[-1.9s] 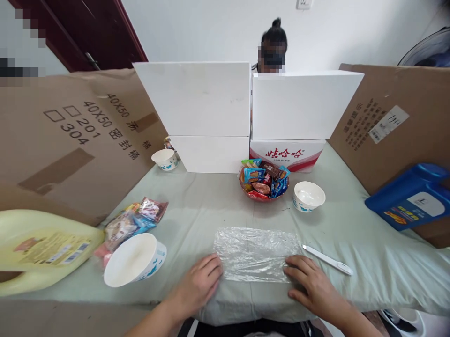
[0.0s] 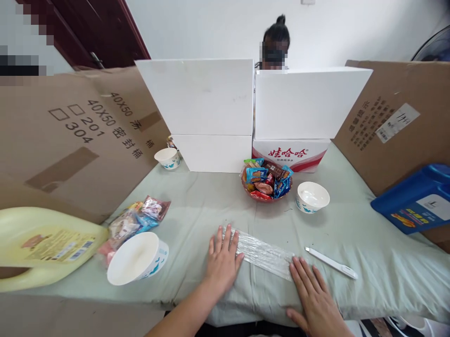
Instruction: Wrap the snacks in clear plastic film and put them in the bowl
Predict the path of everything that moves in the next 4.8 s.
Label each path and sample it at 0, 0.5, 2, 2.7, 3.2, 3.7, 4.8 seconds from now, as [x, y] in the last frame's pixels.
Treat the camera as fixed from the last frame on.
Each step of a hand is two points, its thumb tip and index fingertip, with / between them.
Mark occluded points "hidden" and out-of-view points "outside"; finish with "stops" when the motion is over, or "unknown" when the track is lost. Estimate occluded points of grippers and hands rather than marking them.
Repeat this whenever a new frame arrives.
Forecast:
clear plastic film: [262, 255] [277, 273] [275, 253] [273, 252] [274, 253] [280, 254] [278, 263]
left hand: [242, 252]/[239, 233] outside/[290, 290] [270, 250]/[274, 249] [270, 251]/[277, 244] [270, 252]/[278, 243] [272, 254]/[279, 242] [275, 264]/[281, 249]
right hand: [289, 302]/[289, 266] [307, 331]/[295, 331] [292, 251]/[292, 240] [284, 254]/[282, 252] [281, 280]/[287, 275] [294, 273]/[295, 273] [282, 304]/[274, 279]

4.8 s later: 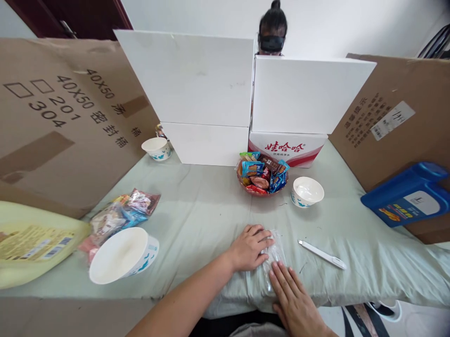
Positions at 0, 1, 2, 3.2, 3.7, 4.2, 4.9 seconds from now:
clear plastic film: [274, 257] [267, 247] [268, 236] hidden [307, 193] stops
white utility knife: [322, 255] [322, 255] [322, 255] [322, 255] [311, 255] [303, 255] [325, 261]
brown snack packet: [143, 202] [143, 202] [143, 202] [143, 202] [140, 200] [234, 194] [253, 243]
clear plastic film: [142, 200] [142, 200] [142, 200] [142, 200] [142, 200] [235, 192] [253, 241]
left hand: [269, 258]/[275, 242] [258, 247]/[271, 225] [266, 247]/[267, 242] [264, 245]/[263, 236] [155, 182]/[153, 175] [225, 202]/[228, 196] [246, 258]/[252, 248]
right hand: [275, 295]/[268, 271] [269, 233]/[269, 234] [273, 241]/[268, 238] [298, 171]/[300, 184] unknown

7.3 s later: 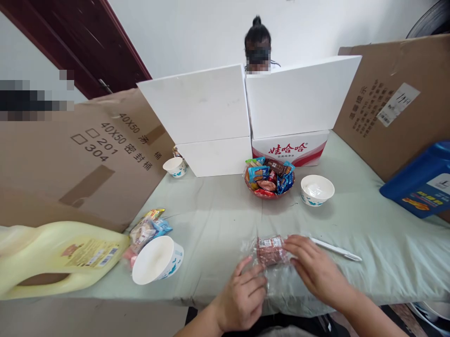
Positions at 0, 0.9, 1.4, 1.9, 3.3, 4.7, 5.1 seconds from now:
brown snack packet: [271, 251] [269, 253] [257, 207] [271, 170] stops
clear plastic film: [271, 263] [267, 271] [257, 256] [258, 257] [262, 256] [267, 249] [269, 249]
left hand: [260, 296]/[269, 296] [259, 267]/[257, 236] [248, 200]/[250, 202] [271, 173]/[265, 164] [254, 224]/[253, 209] [233, 238]/[236, 233] [251, 240]/[257, 235]
right hand: [296, 260]/[282, 249] [274, 261]/[265, 241] [275, 251]/[270, 232] [272, 251]/[270, 241] [269, 230]/[274, 211] [301, 232]/[298, 224] [298, 231]/[296, 224]

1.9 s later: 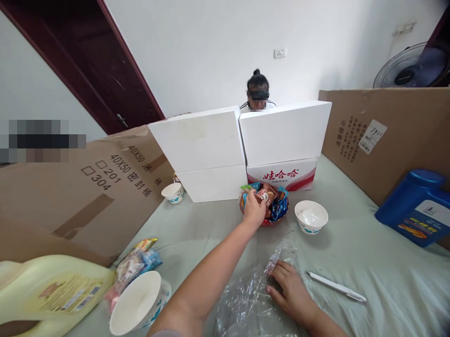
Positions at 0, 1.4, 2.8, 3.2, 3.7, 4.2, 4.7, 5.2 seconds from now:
clear plastic film: [252, 298] [258, 295] [263, 287] [265, 287] [265, 291] [258, 292] [266, 307] [266, 288]
left hand: [264, 200]/[259, 191] [250, 256]/[249, 238] [226, 273]/[230, 267] [245, 275]/[252, 270] [274, 310]/[273, 273] [220, 310]/[223, 281] [215, 330]/outside [226, 278]/[229, 278]
right hand: [268, 289]/[266, 277] [265, 263]/[270, 240] [299, 265]/[296, 256] [295, 264]/[294, 255] [284, 276]/[281, 264] [295, 321]/[287, 282] outside/[310, 336] [302, 279]/[302, 277]

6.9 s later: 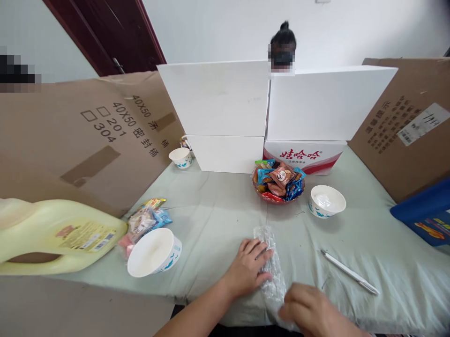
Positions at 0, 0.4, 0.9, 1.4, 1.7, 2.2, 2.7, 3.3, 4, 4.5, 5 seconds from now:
clear plastic film: [273, 274] [267, 253] [266, 254] [269, 255] [269, 253] [270, 255] [273, 261] [274, 272] [277, 276] [272, 261] [271, 260]
left hand: [271, 275]/[274, 253] [264, 263]/[270, 256] [246, 243]/[255, 241] [265, 245]/[268, 248] [266, 245]/[268, 248] [266, 247]/[271, 241] [270, 255]/[275, 242] [274, 271]/[282, 253] [271, 265]/[280, 252] [264, 264]/[277, 237] [262, 253]/[272, 240]
right hand: [288, 301]/[276, 305] [263, 231]/[258, 226] [261, 232]/[258, 230] [287, 240]/[286, 235] [279, 254]/[277, 248] [282, 277]/[279, 270] [270, 300]/[264, 288] [280, 304]/[271, 304] [280, 306]/[273, 309] [272, 249]/[270, 250] [272, 246]/[273, 249]

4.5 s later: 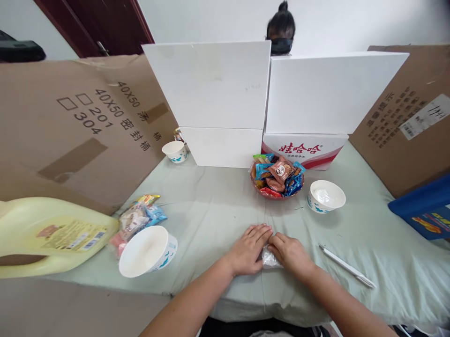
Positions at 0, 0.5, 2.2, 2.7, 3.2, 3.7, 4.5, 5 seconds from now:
white utility knife: [347, 267] [347, 267] hidden hidden [325, 257] [284, 249] [354, 268] [356, 268]
film-wrapped light blue snack packet: [134, 219] [134, 219] [134, 219] [127, 230] [216, 205] [268, 249] [264, 248] [268, 245]
left hand: [262, 260]/[275, 233] [260, 249]/[270, 236] [254, 260]/[256, 244] [143, 233]/[143, 210] [202, 204]/[208, 204] [266, 253]/[259, 229] [232, 239]/[228, 237] [247, 249]/[251, 236]

